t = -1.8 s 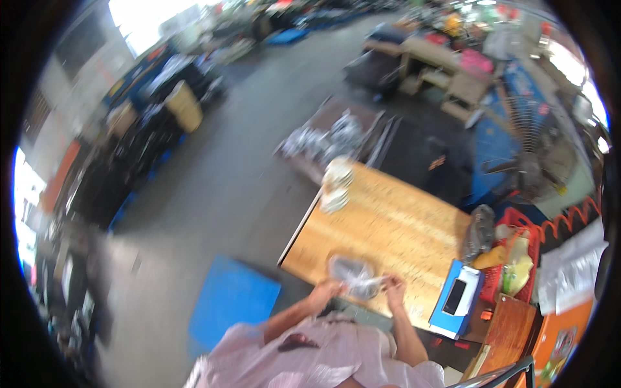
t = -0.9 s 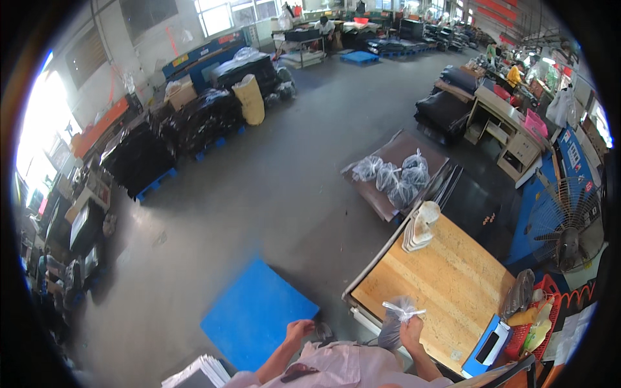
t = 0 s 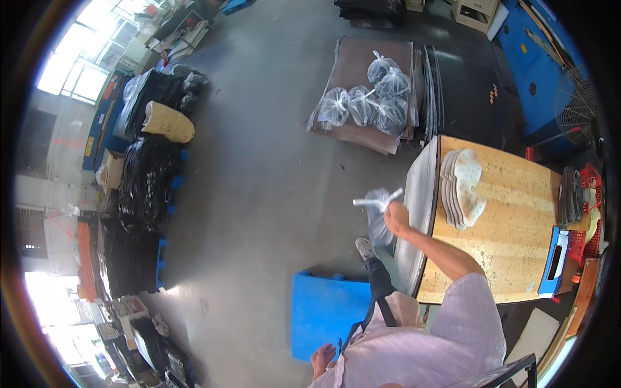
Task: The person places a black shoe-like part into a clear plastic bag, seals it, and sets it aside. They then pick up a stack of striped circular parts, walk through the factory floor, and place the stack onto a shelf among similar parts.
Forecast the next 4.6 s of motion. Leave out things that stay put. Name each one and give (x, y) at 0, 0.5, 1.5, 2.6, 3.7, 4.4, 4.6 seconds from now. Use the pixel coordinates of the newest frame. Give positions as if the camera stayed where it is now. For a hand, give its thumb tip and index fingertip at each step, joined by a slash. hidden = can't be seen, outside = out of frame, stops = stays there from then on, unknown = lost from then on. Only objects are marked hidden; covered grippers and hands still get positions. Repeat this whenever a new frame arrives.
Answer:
clear plastic bag of black parts: (380, 217) (379, 172) (370, 83) stops
black smartphone: (554, 262) (554, 262) (554, 262) (554, 262) (502, 291) (446, 294) (435, 307)
left hand: (323, 345)/(327, 343) (297, 286)/(304, 287) (355, 190)/(355, 193) (486, 248)/(496, 235) (488, 245)/(497, 236) (460, 272)/(437, 293) (453, 277)/(431, 306)
right hand: (385, 212)/(388, 212) (349, 158)/(351, 163) (424, 282)/(416, 281) (492, 305)/(490, 310) (490, 289)/(477, 289) (430, 303)/(422, 306) (452, 316)/(453, 292)

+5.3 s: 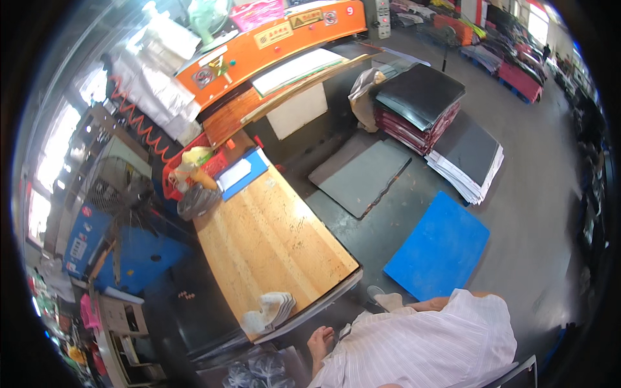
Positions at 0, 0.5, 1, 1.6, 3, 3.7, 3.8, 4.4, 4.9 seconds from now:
stack of striped metal cutting dies: (269, 312) (269, 312) (269, 312) (274, 313) (277, 317) (265, 315) (260, 324) outside outside
left hand: (319, 329)/(324, 327) (315, 348)/(320, 344) (317, 351)/(322, 348) (260, 319)/(279, 322) (270, 322)/(286, 329) (269, 329)/(289, 326) (263, 338)/(281, 329) outside outside
right hand: (392, 308)/(397, 315) (389, 318)/(395, 323) (400, 312)/(407, 316) (293, 278)/(301, 300) (311, 297)/(306, 310) (293, 274)/(300, 287) (289, 276)/(297, 290) (257, 370)/(275, 372) outside

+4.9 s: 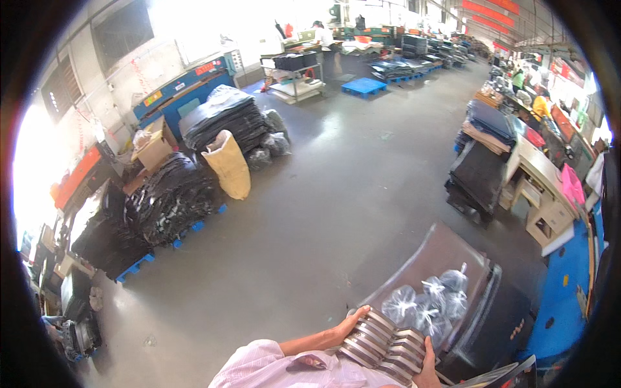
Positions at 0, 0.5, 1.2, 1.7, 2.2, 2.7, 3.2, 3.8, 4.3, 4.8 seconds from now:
stack of striped metal cutting dies: (384, 347) (349, 240) (339, 154) (340, 116) (348, 96) (354, 79) (362, 70) (379, 66) (393, 64) (407, 62)
left hand: (367, 306)/(374, 322) (321, 214)/(331, 233) (330, 140)/(336, 157) (330, 108)/(335, 123) (344, 91)/(347, 103) (348, 76)/(351, 85) (360, 66)/(362, 76) (376, 62)/(378, 71) (392, 59)/(393, 67) (404, 57)/(405, 64)
right hand: (430, 337)/(411, 338) (383, 219)/(368, 230) (366, 149)/(354, 155) (360, 111)/(352, 118) (364, 91)/(359, 98) (368, 76)/(363, 83) (370, 68)/(368, 75) (386, 65)/(386, 71) (400, 65)/(402, 70) (417, 64)/(415, 69)

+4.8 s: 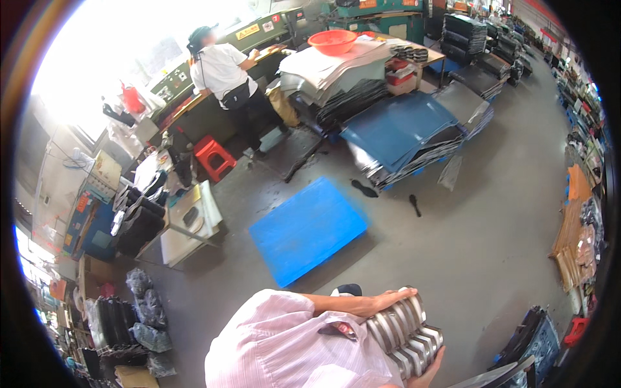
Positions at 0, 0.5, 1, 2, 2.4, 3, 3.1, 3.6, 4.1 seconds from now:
stack of striped metal cutting dies: (406, 337) (481, 281) (525, 224) (545, 144) (547, 133) (549, 117) (550, 114) (548, 101) (548, 93)
left hand: (415, 289)/(410, 304) (495, 233)/(480, 254) (525, 196)/(519, 213) (541, 128)/(540, 140) (542, 116)/(543, 126) (546, 107)/(547, 115) (547, 105)/(547, 112) (545, 92)/(546, 99) (545, 86)/(546, 92)
right hand: (443, 348)/(429, 345) (506, 299)/(496, 301) (547, 233)/(538, 227) (557, 153)/(551, 151) (557, 139)/(552, 140) (558, 124)/(554, 123) (559, 121)/(555, 120) (556, 106)/(553, 106) (555, 97)/(552, 96)

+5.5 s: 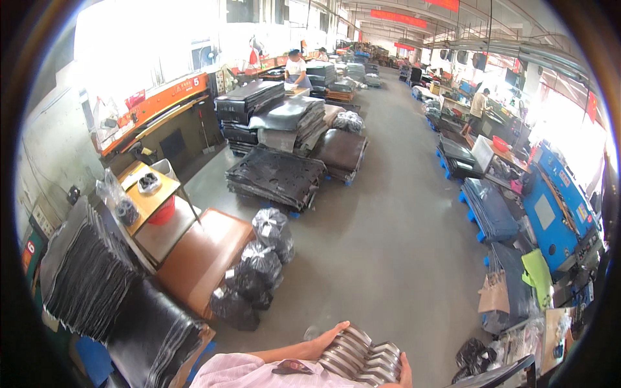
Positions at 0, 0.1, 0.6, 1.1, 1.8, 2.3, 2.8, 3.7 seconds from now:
stack of striped metal cutting dies: (361, 358) (365, 331) (384, 239) (397, 182) (416, 147) (419, 129) (420, 118) (412, 101)
left hand: (349, 321)/(354, 339) (354, 296)/(358, 316) (376, 214)/(379, 235) (387, 169)/(390, 185) (410, 139)/(412, 151) (412, 123)/(414, 132) (415, 112)/(418, 119) (408, 98)/(410, 103)
right hand: (412, 355)/(395, 352) (410, 325)/(394, 323) (416, 230)/(404, 232) (417, 171)/(408, 175) (430, 142)/(424, 145) (429, 125)/(424, 127) (430, 117)/(426, 119) (420, 98)/(417, 99)

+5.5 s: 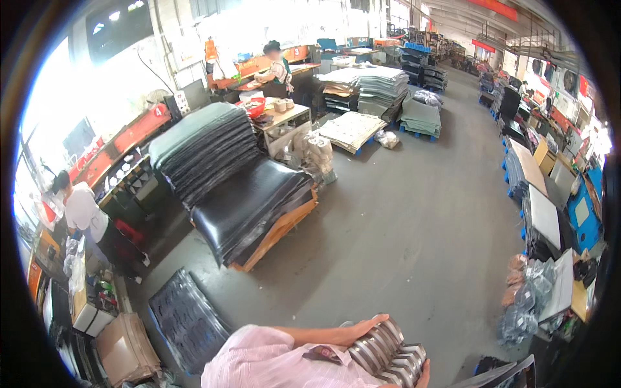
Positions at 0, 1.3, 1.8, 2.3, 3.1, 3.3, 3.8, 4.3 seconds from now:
stack of striped metal cutting dies: (388, 354) (468, 176) (476, 142) (476, 124) (472, 109) (472, 103) (472, 94) (471, 88)
left hand: (387, 315)/(386, 331) (463, 158)/(464, 172) (471, 129)/(472, 141) (470, 117)/(471, 126) unknown

